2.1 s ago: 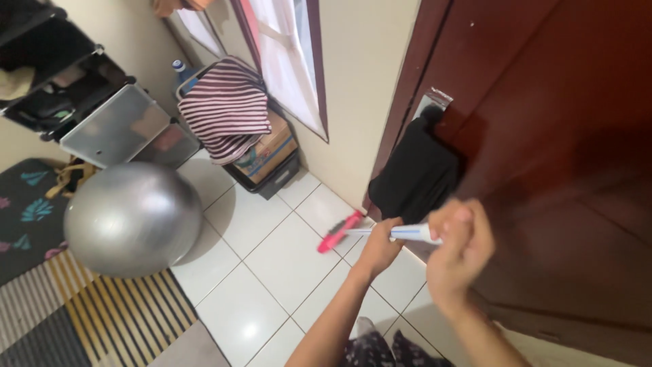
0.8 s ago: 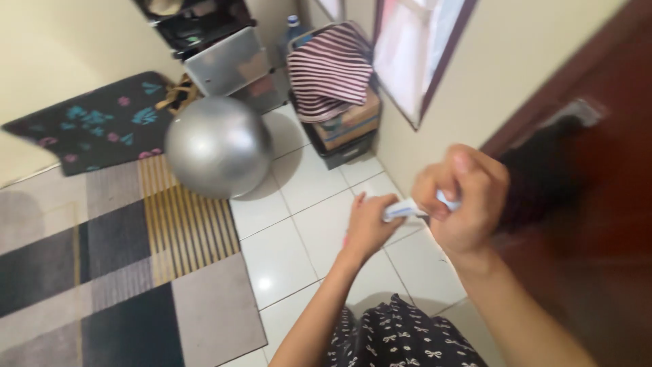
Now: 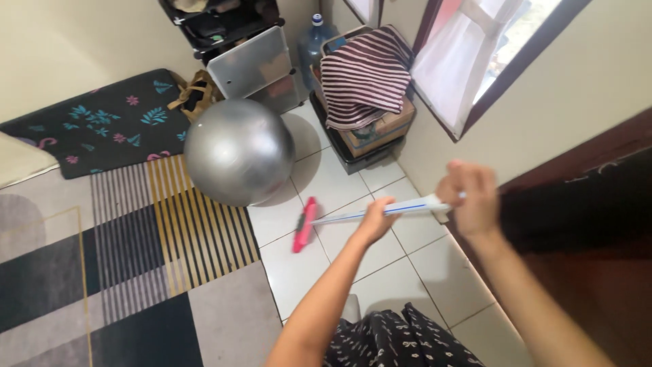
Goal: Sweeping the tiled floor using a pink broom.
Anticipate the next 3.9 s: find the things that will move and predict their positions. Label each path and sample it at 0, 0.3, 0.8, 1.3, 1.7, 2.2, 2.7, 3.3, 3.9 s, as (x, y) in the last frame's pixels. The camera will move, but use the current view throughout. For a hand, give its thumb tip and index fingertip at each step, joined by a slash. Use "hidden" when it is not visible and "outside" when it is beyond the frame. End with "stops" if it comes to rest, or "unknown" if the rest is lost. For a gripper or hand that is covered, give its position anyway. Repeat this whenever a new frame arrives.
pink broom with white handle: (351, 216) (416, 229) (438, 190) (525, 269) outside (607, 358) outside outside outside
left hand: (399, 213)/(392, 208) (465, 228)/(461, 227) (463, 222)/(462, 212) (567, 300)/(564, 287) outside (623, 318)/(619, 311) (635, 335)/(645, 320) outside outside
right hand: (461, 161)/(465, 191) (504, 174)/(508, 209) (531, 231)/(526, 253) outside outside outside outside outside outside

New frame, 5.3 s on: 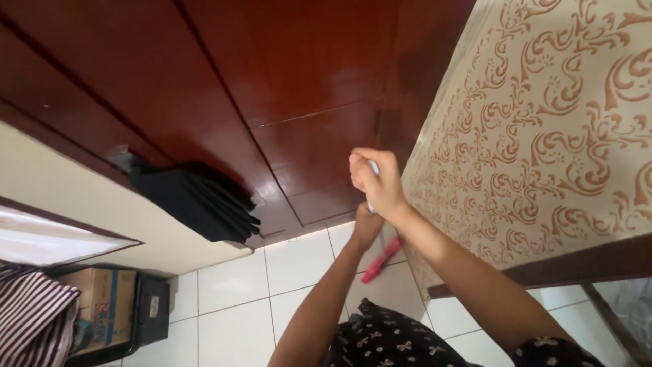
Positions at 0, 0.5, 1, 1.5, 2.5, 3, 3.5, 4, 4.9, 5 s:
pink broom with white handle: (382, 245) (379, 235) (388, 218) (356, 226) outside outside outside (118, 346) outside outside
left hand: (390, 208)/(392, 210) (381, 203)/(380, 196) (406, 199)/(409, 200) (370, 211)/(365, 211) (202, 320)/(201, 317) (163, 335)/(162, 313) (127, 337)/(121, 333) (171, 316)/(171, 306) outside outside
right hand: (353, 161)/(364, 179) (355, 178)/(371, 193) (388, 154)/(385, 163) (363, 171)/(366, 189) (146, 319)/(161, 322) outside outside outside/(27, 355) outside outside

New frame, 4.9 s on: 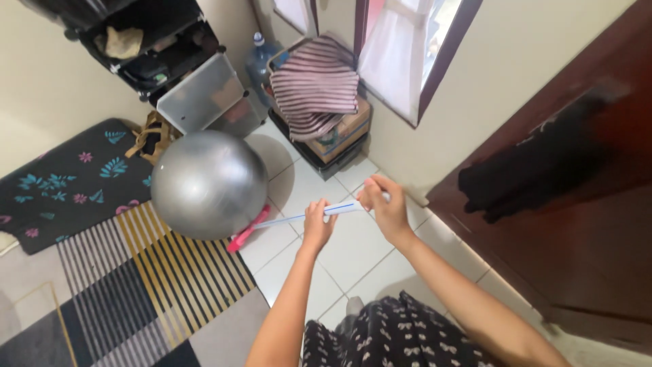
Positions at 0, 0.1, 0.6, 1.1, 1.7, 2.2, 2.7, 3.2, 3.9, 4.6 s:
pink broom with white handle: (293, 217) (287, 226) (364, 232) (299, 162) (259, 94) (243, 74) (240, 84) (293, 113) (365, 146) (424, 165)
left hand: (336, 214)/(330, 210) (331, 221)/(325, 216) (392, 203)/(393, 196) (342, 154)/(338, 155) (289, 124)/(283, 123) (276, 95)/(275, 90) (277, 79)/(282, 76) (339, 120)/(339, 121) (418, 177)/(413, 183) (468, 211)/(471, 210)
right hand: (373, 179)/(374, 200) (359, 188)/(366, 209) (342, 161)/(359, 173) (321, 92)/(342, 120) (265, 120)/(273, 120) (248, 59)/(256, 68) (222, 24)/(238, 37) (275, 40)/(293, 49) (481, 103)/(453, 122) (592, 178)/(550, 191)

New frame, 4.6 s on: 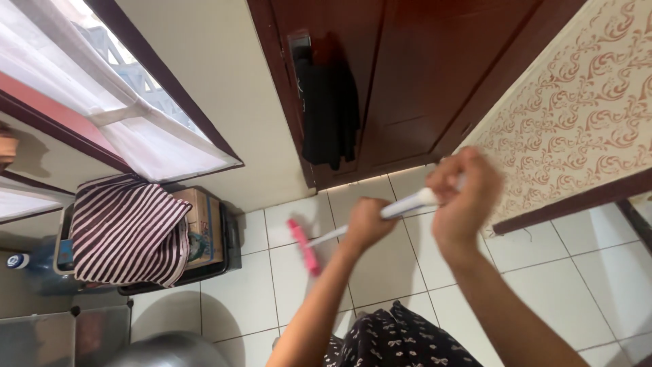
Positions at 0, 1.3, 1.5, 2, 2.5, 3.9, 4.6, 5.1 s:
pink broom with white handle: (340, 231) (465, 202) (437, 189) (413, 167) (391, 146) (440, 173) (459, 143) (498, 181)
left hand: (397, 214)/(396, 209) (489, 199)/(478, 202) (467, 196)/(464, 194) (431, 192)/(431, 185) (403, 179)/(405, 175) (461, 167)/(452, 166) (465, 154)/(458, 151) (531, 179)/(527, 181)
right hand: (470, 155)/(456, 186) (542, 122)/(536, 152) (507, 143)/(495, 150) (477, 144)/(467, 177) (433, 130)/(418, 154) (498, 105)/(486, 127) (510, 99)/(494, 102) (616, 85)/(593, 89)

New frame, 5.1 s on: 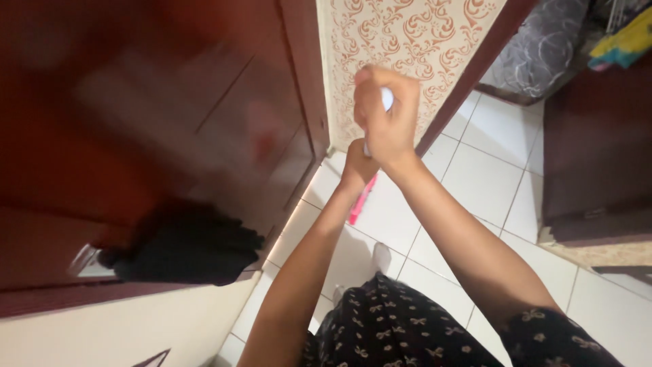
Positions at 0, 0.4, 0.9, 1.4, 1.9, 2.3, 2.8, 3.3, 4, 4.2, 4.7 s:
pink broom with white handle: (367, 183) (357, 195) (339, 188) (329, 190) (325, 185) (326, 178) (332, 189) (331, 176) (337, 196) (344, 203) (367, 203)
left hand: (388, 150)/(387, 152) (367, 144)/(364, 136) (302, 173)/(299, 174) (335, 155)/(333, 145) (327, 167)/(336, 160) (307, 195)/(319, 194) (336, 192)/(333, 202) (328, 182)/(326, 189) (306, 197)/(320, 192) (328, 175)/(340, 168) (387, 153)/(387, 149)
right hand: (370, 82)/(359, 93) (335, 117)/(349, 137) (282, 146)/(299, 161) (291, 125)/(313, 141) (282, 237)/(280, 236) (299, 184)/(322, 185) (278, 249)/(271, 248) (280, 234)/(280, 236) (279, 214)/(285, 224) (304, 164)/(308, 173) (382, 67)/(375, 103)

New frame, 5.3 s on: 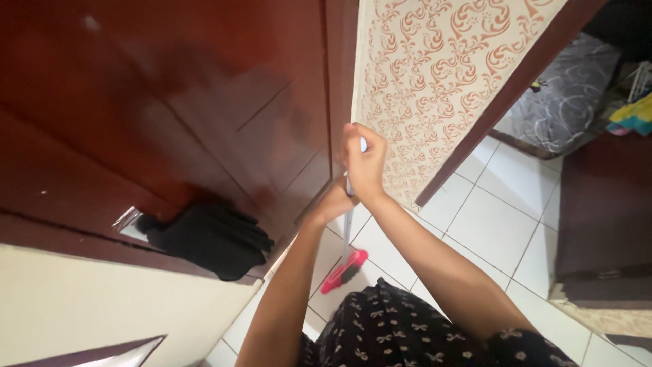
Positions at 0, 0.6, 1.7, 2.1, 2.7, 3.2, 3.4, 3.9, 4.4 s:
pink broom with white handle: (348, 220) (327, 230) (374, 187) (390, 232) (368, 223) (360, 214) (354, 215) (434, 224) (462, 288)
left hand: (365, 194)/(366, 185) (348, 205)/(349, 196) (372, 134)/(372, 123) (343, 140)/(338, 126) (357, 160)/(358, 145) (365, 167)/(362, 151) (366, 177)/(364, 163) (449, 196)/(443, 197) (458, 267)/(460, 243)
right hand: (348, 126)/(348, 152) (343, 158)/(339, 183) (322, 92)/(329, 100) (330, 130)/(331, 148) (349, 135)/(349, 160) (355, 140)/(352, 164) (360, 144)/(356, 168) (447, 113)/(442, 149) (439, 217)/(436, 229)

